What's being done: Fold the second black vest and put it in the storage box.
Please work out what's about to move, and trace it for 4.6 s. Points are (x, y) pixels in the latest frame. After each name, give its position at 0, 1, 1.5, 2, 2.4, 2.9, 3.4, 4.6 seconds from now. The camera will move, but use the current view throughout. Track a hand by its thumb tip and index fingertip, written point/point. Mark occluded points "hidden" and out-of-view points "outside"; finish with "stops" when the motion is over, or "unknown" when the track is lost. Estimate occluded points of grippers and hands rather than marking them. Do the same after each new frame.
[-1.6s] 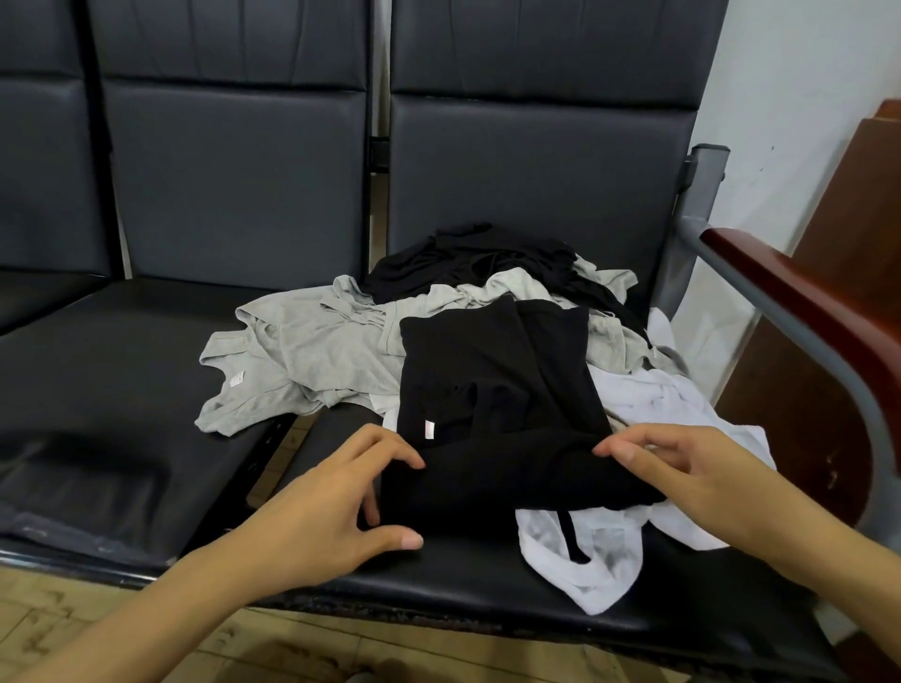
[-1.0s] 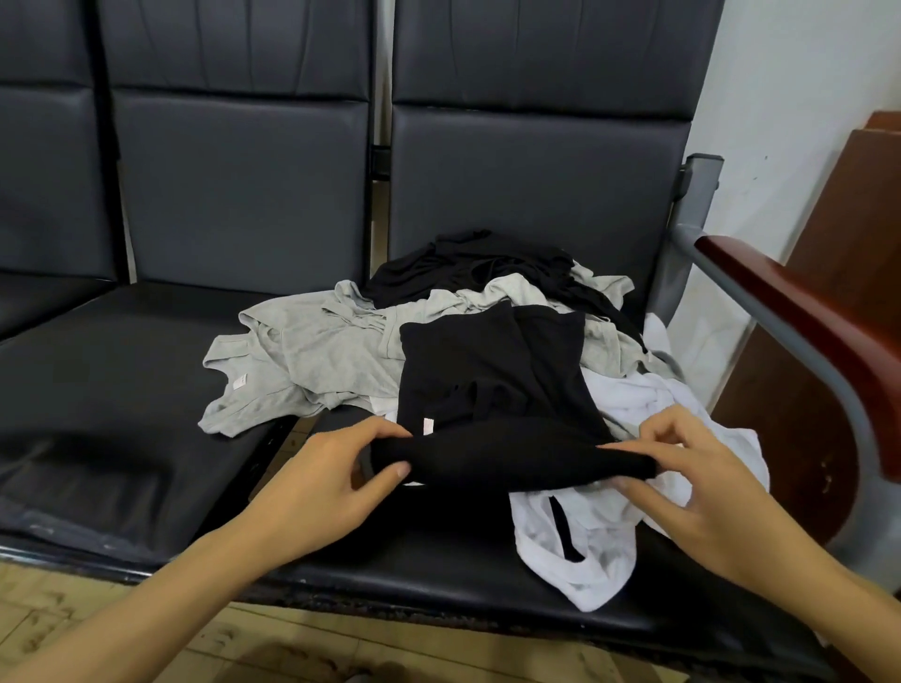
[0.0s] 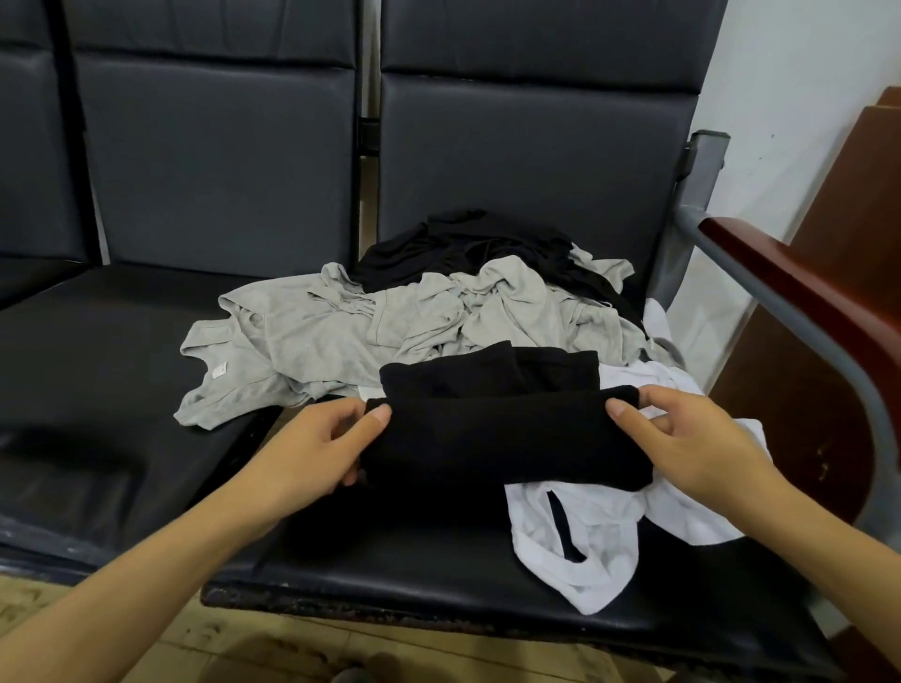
black vest: (503, 425) (500, 437) (494, 421) (484, 443) (481, 464) (437, 468) (107, 608) outside
left hand: (388, 410)/(355, 450) (404, 513)/(414, 438) (391, 446)/(402, 426) (379, 415)/(362, 450) (391, 466)/(433, 430) (372, 499)/(391, 433) outside/(49, 546) outside
right hand: (607, 404)/(624, 434) (603, 503)/(584, 418) (606, 439)/(582, 418) (590, 414)/(587, 415) (599, 449)/(552, 430) (533, 484)/(497, 434) (174, 656)/(65, 554) outside

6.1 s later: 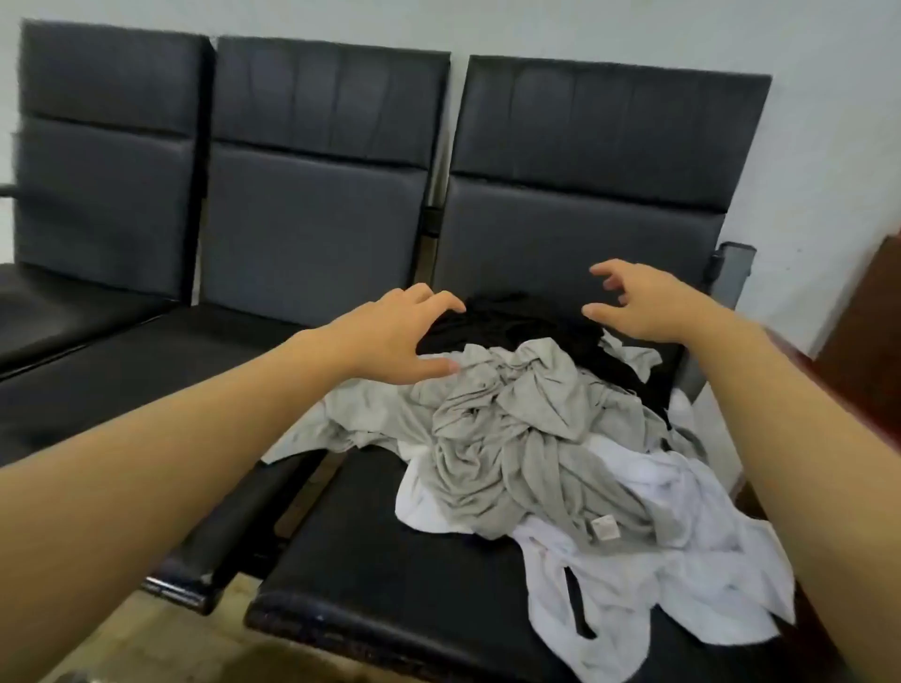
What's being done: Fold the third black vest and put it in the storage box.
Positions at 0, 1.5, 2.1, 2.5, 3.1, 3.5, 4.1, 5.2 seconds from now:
black vest: (518, 323) (575, 297) (532, 358) (542, 367) (548, 420) (536, 434) (536, 437) (522, 465)
left hand: (459, 364)/(465, 307) (544, 245)/(528, 244) (620, 265)/(614, 250) (563, 307)/(552, 300) (526, 404)/(539, 412) (523, 362)/(540, 352) (510, 357)/(517, 319) (507, 406)/(509, 404)
right hand: (581, 315)/(589, 273) (693, 206)/(680, 220) (657, 214)/(639, 239) (667, 216)/(651, 243) (600, 314)/(603, 319) (577, 364)/(585, 376) (558, 365)/(572, 373) (571, 388)/(569, 381)

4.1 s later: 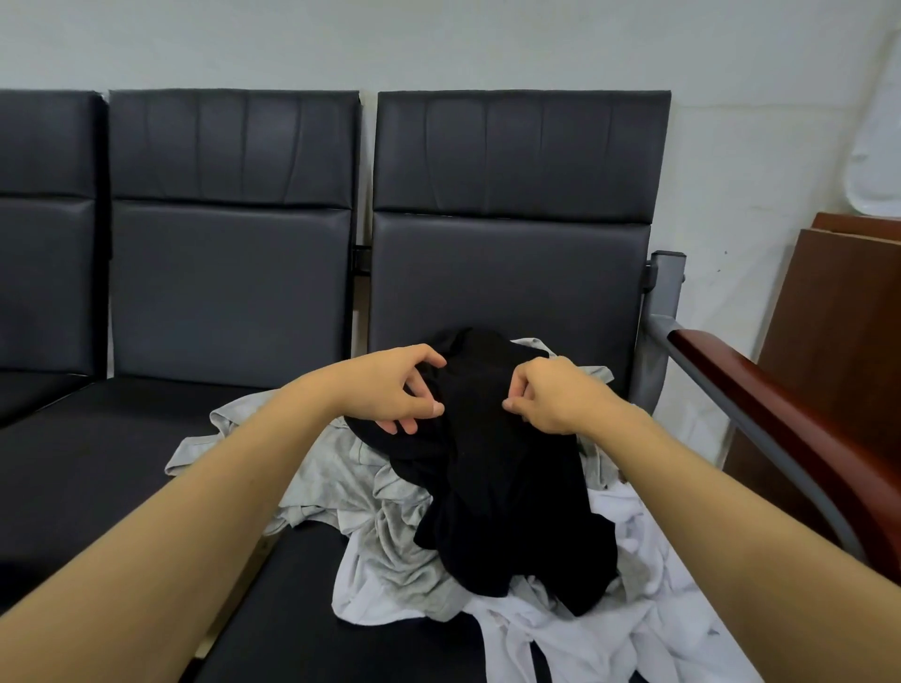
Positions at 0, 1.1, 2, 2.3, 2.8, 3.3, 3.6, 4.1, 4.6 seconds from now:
black vest: (500, 472) (491, 509) (468, 504) (465, 493) (472, 477) (472, 465) (470, 451) (470, 430) (474, 430)
left hand: (444, 404)/(450, 359) (446, 460)/(448, 458) (461, 356)/(480, 350) (486, 315)/(509, 298) (441, 381)/(438, 363) (446, 349)/(455, 348) (410, 307)/(419, 299) (353, 253)/(366, 246) (375, 278)/(395, 269)
right hand: (501, 402)/(516, 410) (516, 428)/(514, 420) (496, 378)/(493, 327) (503, 317)/(512, 336) (557, 254)/(536, 282) (578, 235)/(554, 230) (599, 224)/(580, 214) (627, 190)/(615, 174) (619, 156)/(595, 158)

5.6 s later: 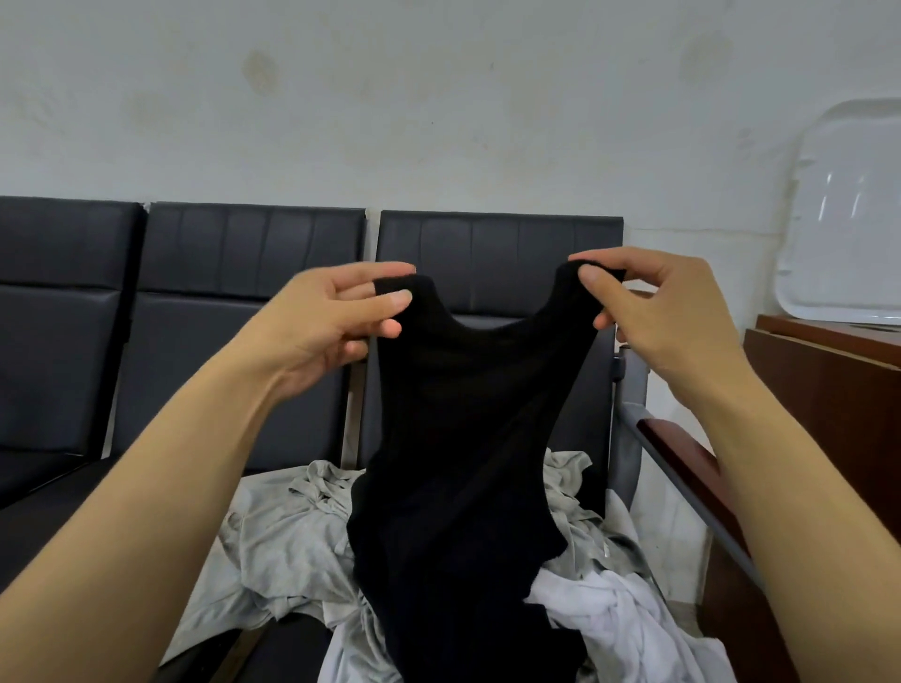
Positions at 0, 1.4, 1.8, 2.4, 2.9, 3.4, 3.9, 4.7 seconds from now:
black vest: (465, 486) (491, 491) (473, 487) (468, 504) (473, 510) (481, 516) (479, 507) (495, 480)
left hand: (408, 299)/(414, 274) (445, 236)/(457, 240) (426, 271)/(430, 282) (402, 326)/(396, 325) (430, 321)/(447, 315) (451, 302)/(473, 293) (440, 262)/(474, 289) (477, 357)/(494, 359)
right hand: (588, 266)/(572, 255) (565, 222)/(557, 240) (546, 255)/(541, 274) (536, 318)/(535, 318) (521, 319)/(482, 329) (489, 319)/(483, 302) (490, 330)/(462, 307) (546, 281)/(510, 259)

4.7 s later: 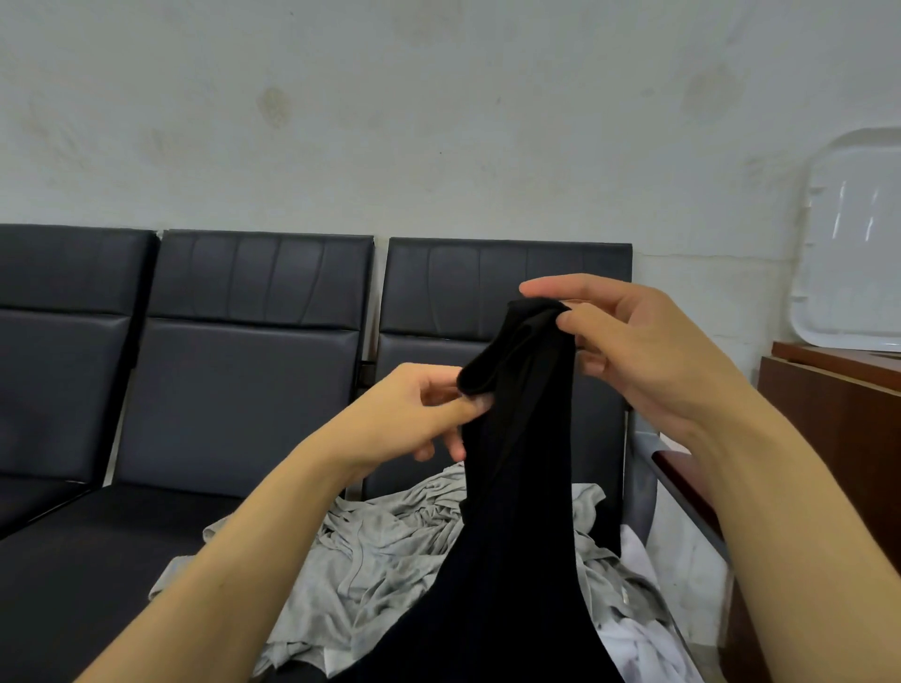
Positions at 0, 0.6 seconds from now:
black vest: (510, 528) (528, 512)
left hand: (489, 395)/(507, 396) (506, 426)/(518, 405)
right hand: (560, 317)/(523, 295) (607, 285)/(583, 254)

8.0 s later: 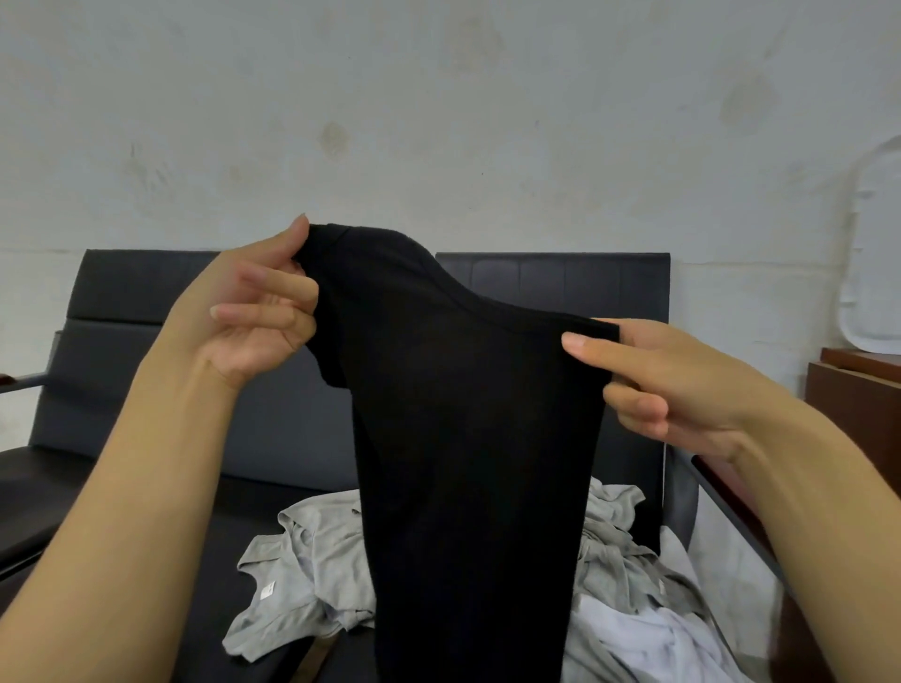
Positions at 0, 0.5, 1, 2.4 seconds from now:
black vest: (472, 458) (515, 480) (524, 483) (497, 512)
right hand: (560, 341)/(559, 366) (620, 302)/(602, 248) (650, 289)/(616, 276) (619, 372)/(596, 354)

